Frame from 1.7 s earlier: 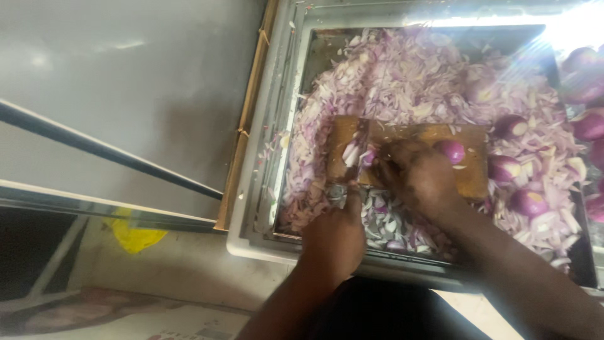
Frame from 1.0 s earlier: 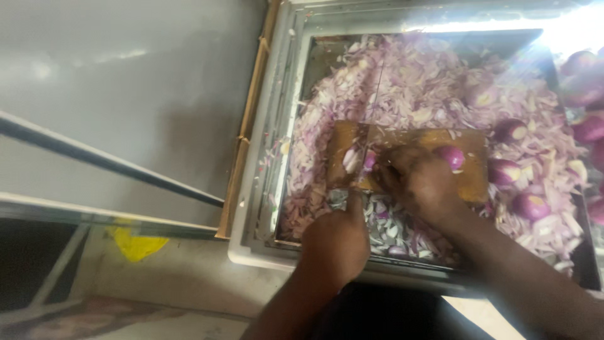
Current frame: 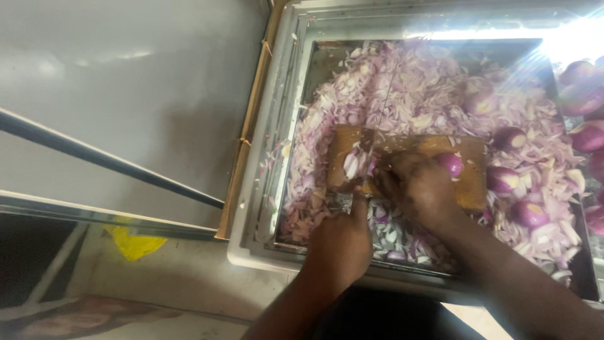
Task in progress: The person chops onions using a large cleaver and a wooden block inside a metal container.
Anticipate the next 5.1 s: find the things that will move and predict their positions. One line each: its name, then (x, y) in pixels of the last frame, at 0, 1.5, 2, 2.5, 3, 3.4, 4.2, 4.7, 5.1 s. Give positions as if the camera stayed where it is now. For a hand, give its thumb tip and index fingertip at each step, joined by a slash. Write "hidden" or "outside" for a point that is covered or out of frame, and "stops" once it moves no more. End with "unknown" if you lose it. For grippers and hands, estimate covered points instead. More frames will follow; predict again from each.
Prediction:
long knife with blue handle: (374, 144) (377, 140) (375, 141) (359, 137) (365, 134) (368, 133) (379, 132) (378, 135) (387, 136)
red onion half: (449, 164) (449, 164) (437, 168) (384, 164) (380, 156) (382, 154) (382, 153) (382, 155) (389, 154)
left hand: (359, 229)/(353, 190) (366, 222)/(358, 181) (358, 228)/(349, 188) (351, 221)/(345, 180) (361, 217)/(354, 175) (362, 210)/(359, 175) (365, 212)/(358, 175) (367, 209)/(364, 173) (370, 209)/(366, 172)
right hand: (380, 174)/(383, 167) (381, 175)/(381, 167) (433, 177)/(429, 160) (381, 166)/(374, 153) (383, 169)/(380, 148) (385, 167)/(385, 158) (386, 165)/(384, 150) (384, 168)/(387, 162) (387, 168)/(390, 162)

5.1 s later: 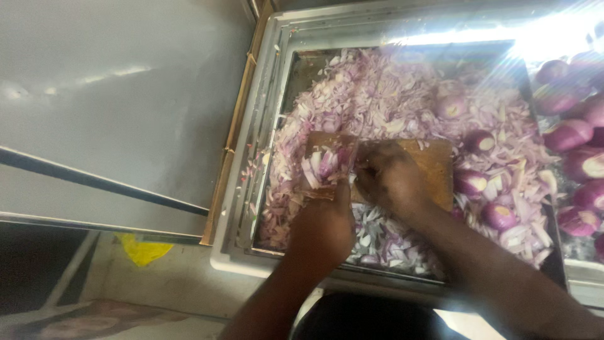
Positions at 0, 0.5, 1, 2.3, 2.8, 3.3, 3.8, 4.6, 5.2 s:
long knife with blue handle: (358, 142) (362, 134) (325, 132) (360, 140) (315, 157) (325, 152) (335, 145) (338, 146) (259, 163)
left hand: (343, 213)/(339, 177) (348, 207)/(344, 175) (332, 205)/(320, 175) (341, 207)/(339, 177) (309, 223)/(300, 195) (318, 222)/(309, 192) (330, 218)/(323, 182) (332, 213)/(328, 180) (278, 233)/(262, 213)
right hand: (359, 173)/(361, 166) (362, 174)/(360, 164) (359, 173)/(349, 148) (361, 166)/(371, 158) (356, 233)/(348, 217) (361, 196)/(358, 181) (353, 173)/(352, 162) (352, 167)/(355, 162) (308, 197)/(294, 180)

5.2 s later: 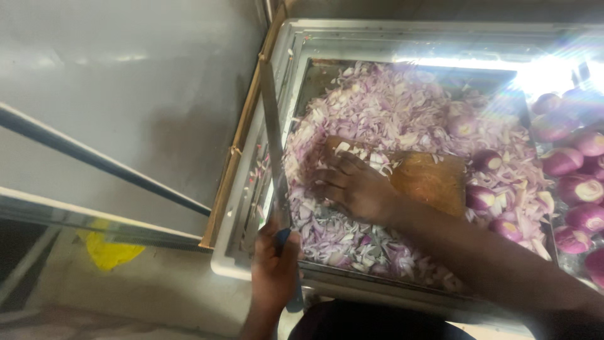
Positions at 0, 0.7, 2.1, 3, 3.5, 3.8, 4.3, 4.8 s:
long knife with blue handle: (277, 165) (316, 181) (336, 163) (328, 151) (346, 149) (346, 148) (345, 153) (350, 148)
peeled red onion: (487, 161) (487, 161) (356, 168) stops
left hand: (294, 238)/(276, 217) (316, 254)/(305, 230) (328, 233)/(319, 202) (316, 223)/(309, 191) (328, 228)/(323, 189) (329, 223)/(326, 181) (332, 226)/(326, 190) (340, 221)/(331, 184)
right hand: (326, 203)/(313, 185) (525, 134)/(526, 139) (353, 184)/(359, 162) (356, 178)/(358, 160) (358, 176)/(360, 161) (357, 179)/(359, 165) stops

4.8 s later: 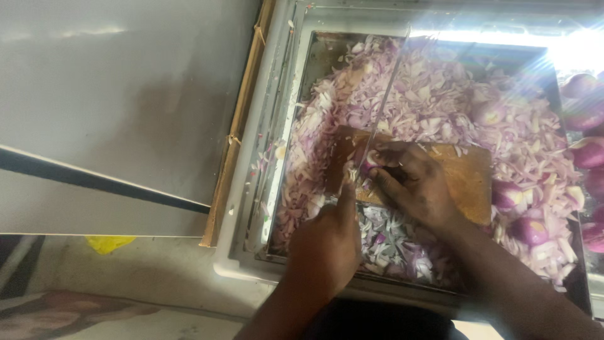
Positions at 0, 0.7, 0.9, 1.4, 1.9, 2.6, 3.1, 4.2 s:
long knife with blue handle: (370, 142) (364, 155) (363, 145) (363, 151) (365, 147) (364, 149) (366, 152) (370, 146)
left hand: (355, 225)/(346, 183) (346, 240)/(342, 199) (349, 226)/(344, 186) (343, 251)/(335, 206) (351, 242)/(339, 201) (351, 243)/(339, 202) (352, 244)/(343, 204) (354, 229)/(348, 190)

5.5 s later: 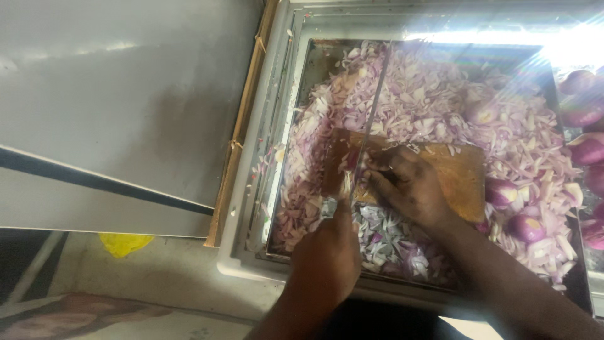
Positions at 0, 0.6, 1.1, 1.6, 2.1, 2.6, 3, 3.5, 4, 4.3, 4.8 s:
long knife with blue handle: (361, 153) (364, 161) (366, 148) (363, 153) (368, 150) (362, 167) (364, 161) (363, 156) (365, 154) (366, 157) (364, 169)
left hand: (354, 243)/(342, 201) (352, 242)/(343, 205) (359, 225)/(347, 191) (350, 243)/(340, 203) (357, 226)/(347, 191) (349, 263)/(335, 222) (353, 234)/(344, 197) (352, 230)/(341, 199) (351, 231)/(343, 200) (352, 235)/(346, 198) (346, 257)/(339, 216)
right hand: (372, 177)/(375, 165) (373, 177)/(380, 170) (371, 174)/(378, 163) (371, 171)/(378, 168) (370, 172)/(378, 157) (372, 172)/(380, 165) (373, 171)/(380, 168) (371, 174)/(379, 154) (366, 174)/(376, 155) (367, 172)/(379, 157) (372, 175)/(375, 152)

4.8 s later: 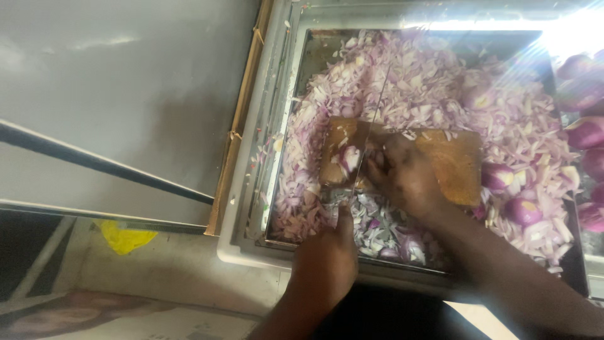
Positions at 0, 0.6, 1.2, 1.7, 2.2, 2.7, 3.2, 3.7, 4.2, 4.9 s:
long knife with blue handle: (362, 155) (358, 190) (321, 160) (345, 158) (360, 140) (360, 132) (360, 132) (363, 130) (364, 130) (370, 131)
peeled red onion: (368, 154) (362, 151) (355, 147) (370, 143) (372, 146) (367, 148) stops
left hand: (346, 241)/(339, 202) (328, 283)/(320, 251) (311, 245)/(299, 219) (323, 232)/(320, 196) (338, 206)/(336, 169) (341, 196)/(338, 164) (341, 193)/(339, 161) (347, 190)/(346, 163) (345, 188)/(342, 161) (349, 191)/(349, 158)
right hand: (370, 161)/(373, 138) (427, 150)/(431, 137) (357, 162)/(347, 150) (375, 160)/(374, 139) (374, 156)/(373, 140) (374, 156)/(376, 145) (371, 156)/(376, 144) (374, 159)/(376, 147) stops

